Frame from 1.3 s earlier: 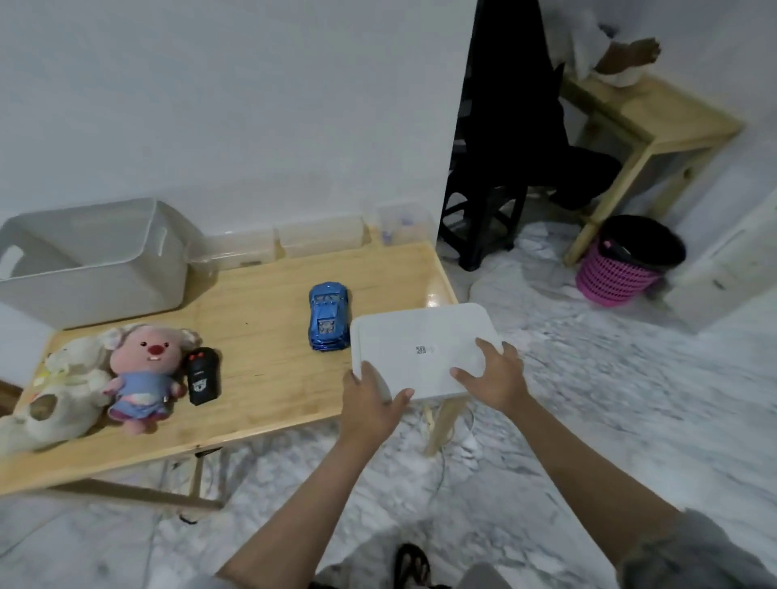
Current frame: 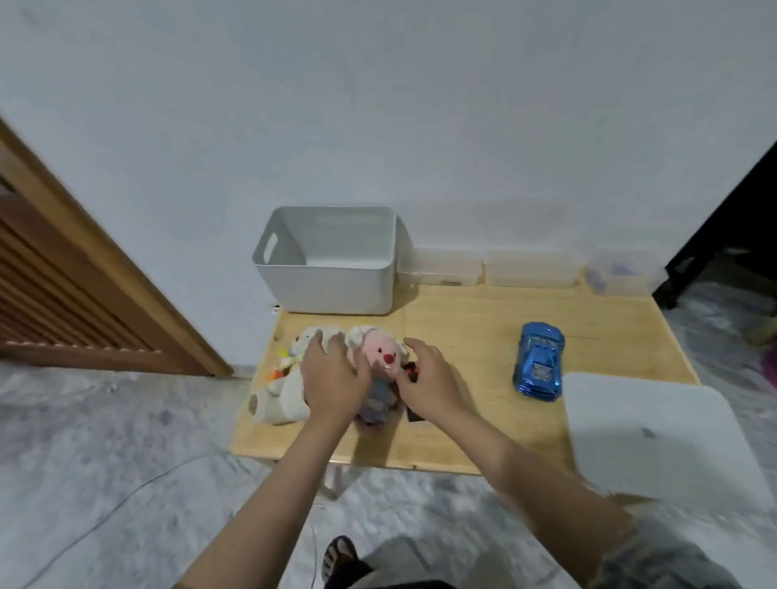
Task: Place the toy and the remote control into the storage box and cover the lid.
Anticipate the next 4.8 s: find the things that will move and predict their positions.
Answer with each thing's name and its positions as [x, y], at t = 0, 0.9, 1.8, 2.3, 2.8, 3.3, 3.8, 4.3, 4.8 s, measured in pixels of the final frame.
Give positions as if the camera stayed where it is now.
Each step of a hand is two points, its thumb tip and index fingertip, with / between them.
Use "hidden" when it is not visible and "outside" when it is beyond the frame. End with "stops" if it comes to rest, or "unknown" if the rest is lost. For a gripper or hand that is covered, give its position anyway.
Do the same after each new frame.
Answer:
white teddy bear: [295, 379] [302, 365] [320, 235] [334, 271] [329, 259] stops
pink plush toy in blue dress: [379, 373] [370, 364] [362, 232] [363, 269] [368, 254] stops
black remote control: [414, 395] [414, 395] [414, 395] [414, 395] [414, 395] [418, 381] [383, 252] [352, 265] [358, 273]
small orange and yellow toy figure: [280, 366] [280, 366] [280, 366] [280, 366] [283, 359] [286, 353] [281, 247] hidden hidden
left hand: [358, 353]/[337, 338] [322, 368]/[325, 326] [331, 228]/[328, 203] [347, 265]/[332, 248] [298, 311]/[294, 294] [287, 361]/[291, 343] [303, 262]/[285, 228] [307, 253]/[303, 241] [304, 259]/[308, 253]
right hand: [396, 363]/[406, 335] [363, 358]/[375, 323] [353, 219]/[365, 197] [360, 257]/[363, 246] [392, 308]/[401, 299] [402, 385]/[422, 363] [370, 261]/[381, 227] [345, 256]/[353, 250] [363, 261]/[363, 256]

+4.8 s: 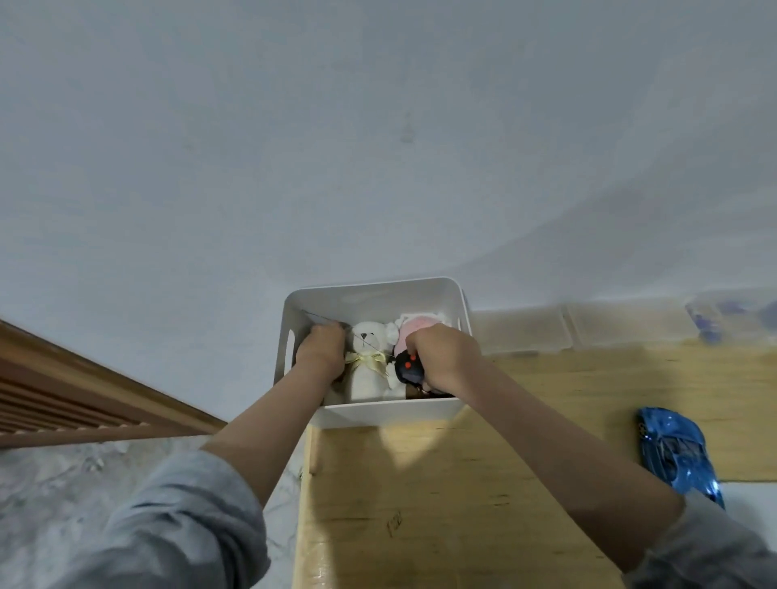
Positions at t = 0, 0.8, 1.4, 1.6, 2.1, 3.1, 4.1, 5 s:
white storage box lid: [753, 512] [753, 512] [753, 512] [753, 512] [766, 525] [513, 346] [377, 326] [380, 331]
left hand: [330, 350]/[333, 336] [370, 388]/[350, 370] [686, 579]/[660, 524] outside outside/[748, 571] [518, 448]/[468, 439] [324, 348]/[292, 338] [332, 357]/[295, 328]
right hand: [427, 368]/[421, 352] [443, 382]/[429, 361] [740, 560]/[729, 538] outside outside [614, 420]/[642, 363] [397, 372]/[429, 326] [417, 369]/[434, 344]

